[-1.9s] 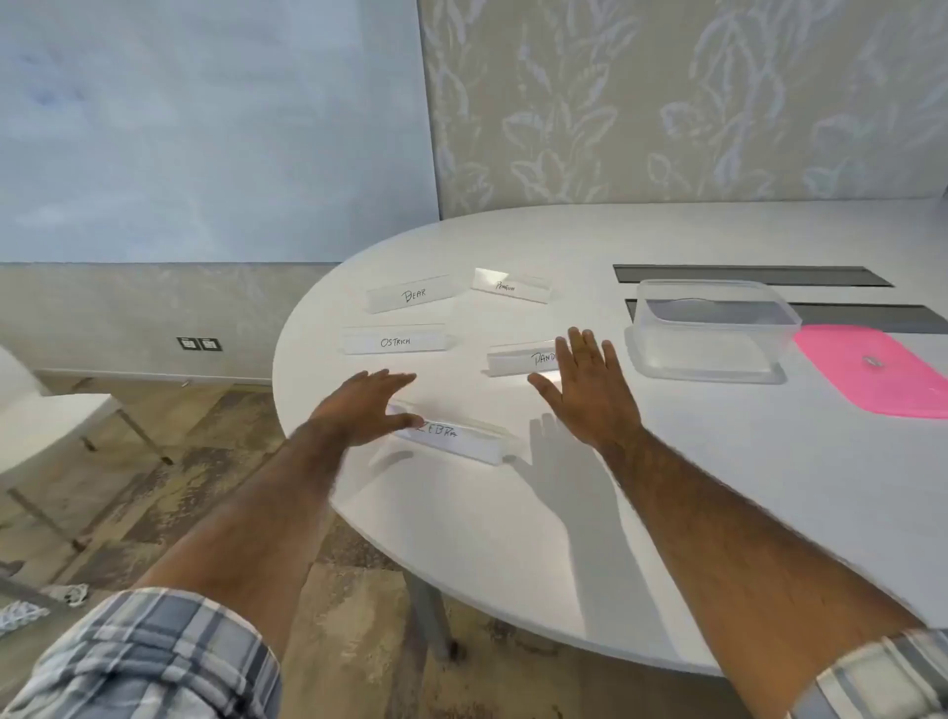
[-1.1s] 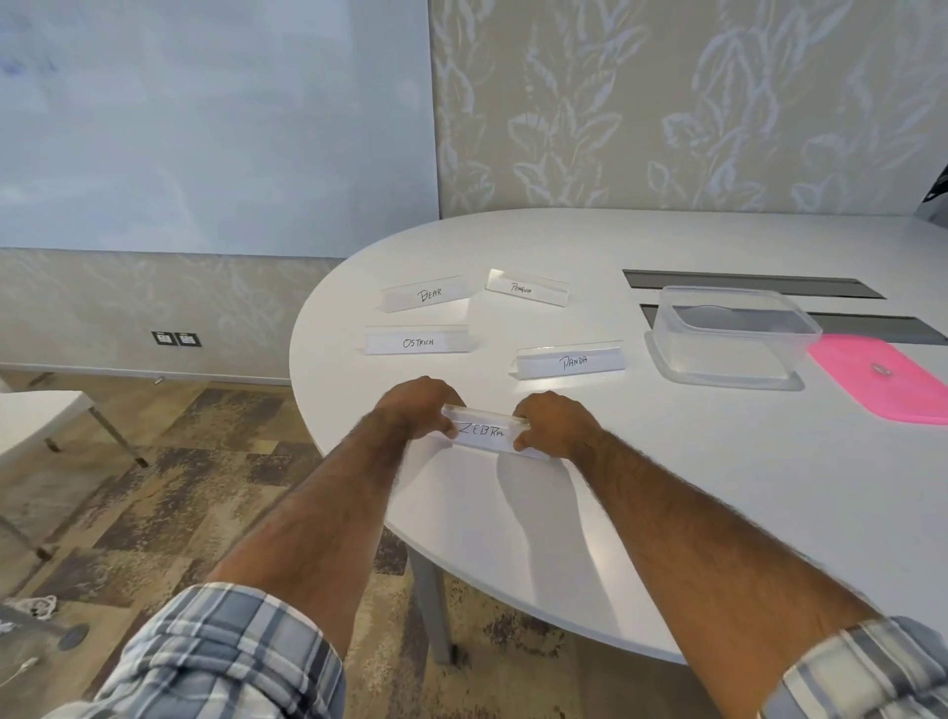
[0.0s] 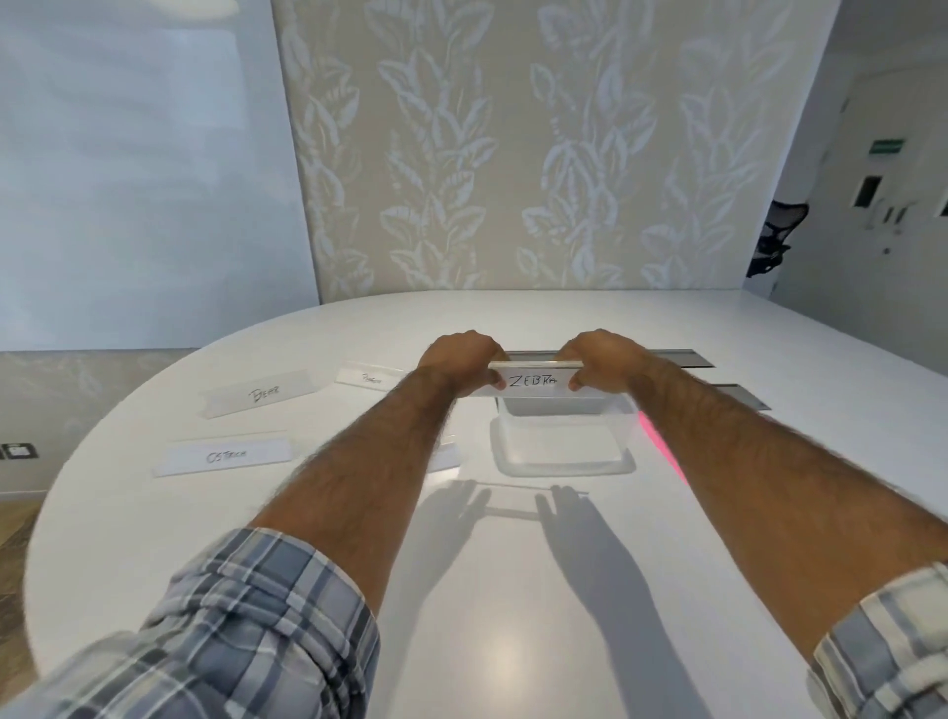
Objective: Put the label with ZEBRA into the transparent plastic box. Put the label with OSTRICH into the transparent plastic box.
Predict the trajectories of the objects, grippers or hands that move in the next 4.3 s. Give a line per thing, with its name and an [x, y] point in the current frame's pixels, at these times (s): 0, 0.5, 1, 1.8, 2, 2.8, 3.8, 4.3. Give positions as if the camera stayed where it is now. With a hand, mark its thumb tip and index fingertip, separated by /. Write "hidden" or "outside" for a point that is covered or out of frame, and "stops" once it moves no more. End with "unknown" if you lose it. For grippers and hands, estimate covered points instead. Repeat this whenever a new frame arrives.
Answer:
ZEBRA label in clear holder: [533, 379] [564, 397] [571, 421] [562, 443] stops
left hand: [503, 384]/[508, 361] [536, 398]/[535, 379] [548, 418]/[546, 404] [542, 433]/[536, 425] [540, 432]/[533, 426] [397, 373]/[395, 369] [185, 455]/[187, 427] [190, 462]/[200, 438]
right hand: [575, 386]/[561, 354] [598, 397]/[585, 378] [608, 415]/[595, 407] [600, 427]/[592, 421] [596, 425]/[593, 420] [510, 381]/[524, 386] [264, 428]/[272, 399] [249, 449]/[253, 428]

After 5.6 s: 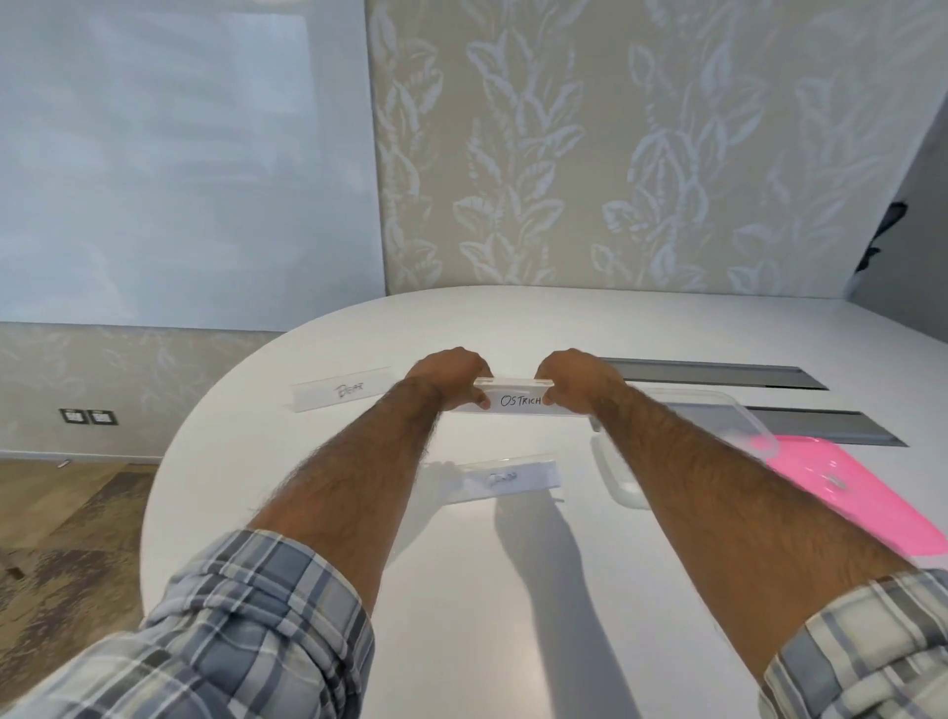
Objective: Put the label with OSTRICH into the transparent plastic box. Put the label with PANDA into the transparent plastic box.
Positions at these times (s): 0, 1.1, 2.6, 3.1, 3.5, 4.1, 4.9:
OSTRICH label in clear holder: [514, 397] [685, 418] [665, 442] stops
left hand: [488, 406]/[493, 385] [648, 419]/[645, 403] [643, 421]/[641, 411] [541, 393]/[538, 385] [486, 445]/[471, 425] [470, 479]/[463, 457] [470, 488]/[462, 464]
right hand: [554, 398]/[545, 378] [715, 418]/[703, 400] [686, 437]/[678, 424] [649, 389]/[647, 386] [544, 427]/[544, 404] [517, 473]/[517, 443] [530, 481]/[523, 450]

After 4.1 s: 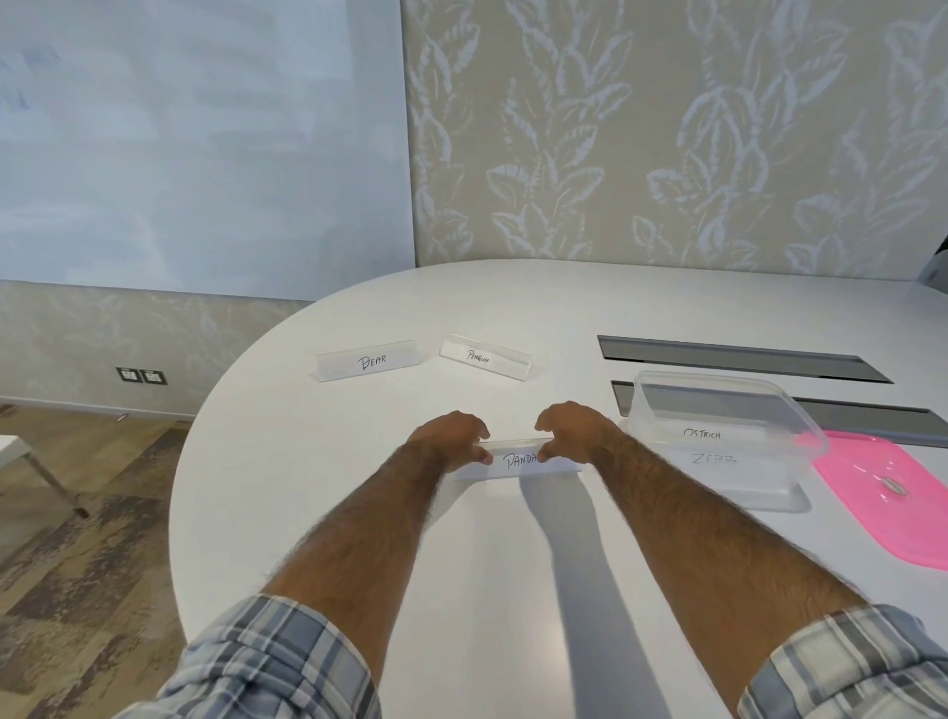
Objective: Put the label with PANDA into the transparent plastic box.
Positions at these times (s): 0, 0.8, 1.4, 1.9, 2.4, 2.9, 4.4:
PANDA label in clear holder: [515, 458] [519, 455] [530, 418] [622, 391] [765, 397] [788, 417] [759, 457]
left hand: [489, 459]/[484, 436] [488, 469]/[482, 443] [495, 429]/[491, 396] [575, 397]/[572, 366] [687, 397]/[682, 367] [713, 411]/[704, 384] [675, 433]/[666, 434]
right hand: [539, 456]/[540, 425] [552, 465]/[546, 432] [563, 429]/[557, 393] [652, 400]/[646, 365] [774, 410]/[765, 373] [794, 423]/[781, 390] [766, 460]/[767, 445]

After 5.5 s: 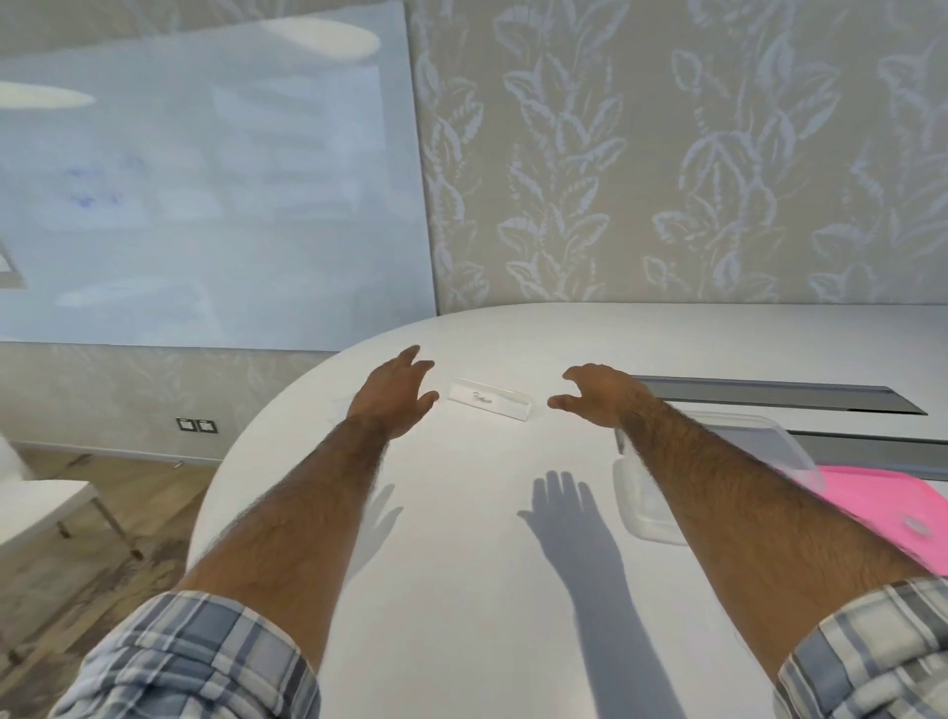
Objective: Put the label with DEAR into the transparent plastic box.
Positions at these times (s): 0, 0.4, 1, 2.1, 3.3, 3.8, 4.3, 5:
DEAR (BEAR) label in clear holder: [382, 404] [382, 404] [382, 404] [376, 414] [437, 386] [533, 389] [680, 408] [708, 434]
left hand: [428, 392]/[422, 362] [354, 388]/[342, 362] [336, 393]/[335, 382] [346, 421]/[348, 408] [400, 395]/[409, 376] [497, 401]/[503, 385] [634, 419]/[636, 397] [668, 439]/[668, 415]
right hand: [545, 398]/[564, 377] [449, 381]/[476, 371] [392, 373]/[421, 373] [404, 412]/[403, 399] [474, 383]/[468, 368] [584, 390]/[574, 370] [737, 412]/[723, 383] [771, 439]/[762, 420]

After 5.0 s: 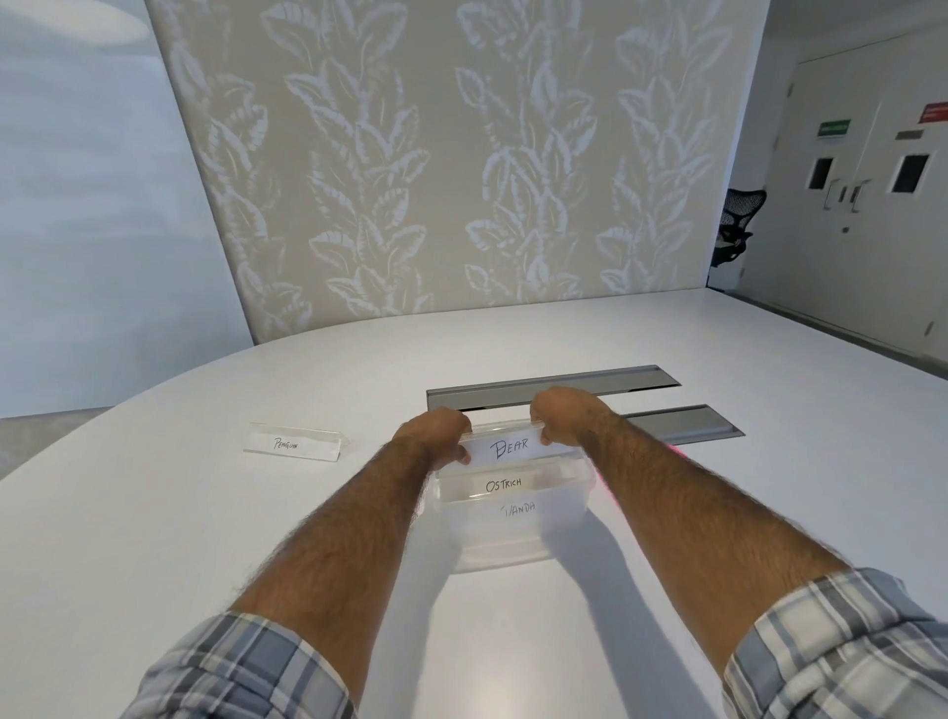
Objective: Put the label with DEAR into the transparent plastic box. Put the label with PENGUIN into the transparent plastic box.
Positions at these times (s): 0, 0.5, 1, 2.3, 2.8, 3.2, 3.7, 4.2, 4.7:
DEAR (BEAR) label in clear holder: [504, 445] [503, 465] [505, 476] hidden [510, 481] stops
left hand: [463, 460]/[465, 433] [463, 476]/[466, 449] [463, 485]/[462, 467] [281, 432]/[280, 393] [226, 441]/[231, 406] [239, 433]/[249, 399] [251, 443]/[265, 408] [260, 450]/[276, 428] [244, 458]/[259, 442]
right hand: [551, 441]/[544, 423] [550, 455]/[540, 439] [550, 467]/[541, 453] [379, 443]/[398, 405] [314, 443]/[345, 417] [312, 439]/[336, 420] [308, 440]/[324, 417] [324, 452]/[335, 435] [321, 456]/[326, 437]

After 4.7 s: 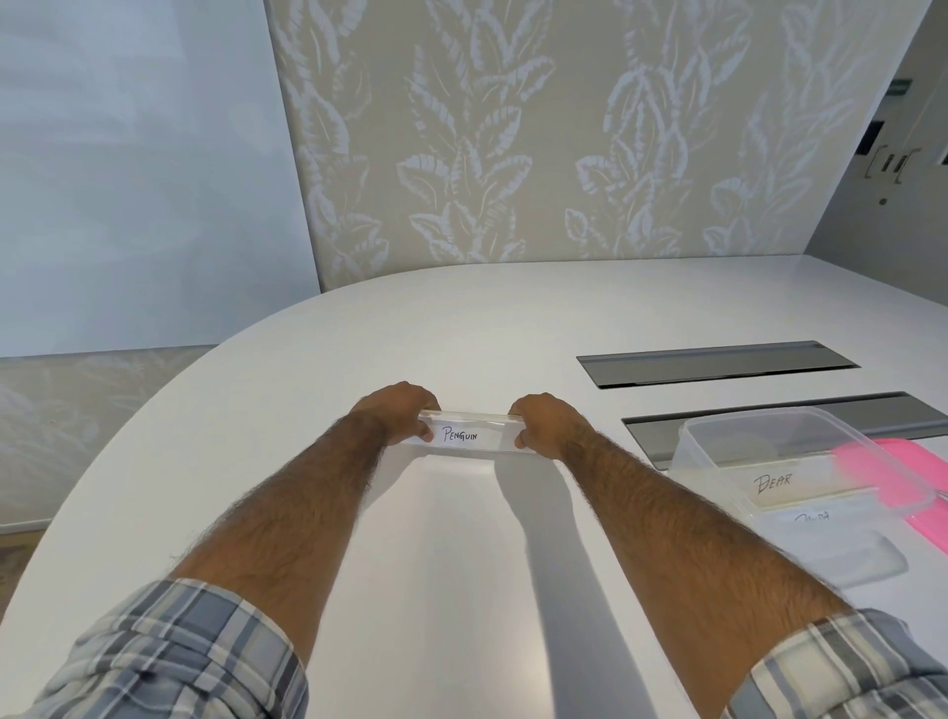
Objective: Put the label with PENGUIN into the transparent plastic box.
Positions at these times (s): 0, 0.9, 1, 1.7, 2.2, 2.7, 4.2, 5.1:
PENGUIN label in clear holder: [471, 433] [621, 424] [673, 427] [834, 457] [841, 473] [839, 495] [837, 530] [843, 531]
left hand: [425, 437]/[435, 417] [571, 440]/[571, 410] [619, 444]/[615, 411] [787, 468]/[762, 426] [793, 481]/[768, 445] [788, 503]/[764, 476] [767, 508]/[759, 502] [813, 433]/[769, 417]
right hand: [523, 439]/[516, 415] [698, 428]/[674, 387] [745, 428]/[716, 386] [896, 449]/[853, 414] [887, 465]/[852, 432] [888, 485]/[852, 455] [866, 490]/[860, 483] [848, 462]/[824, 418]

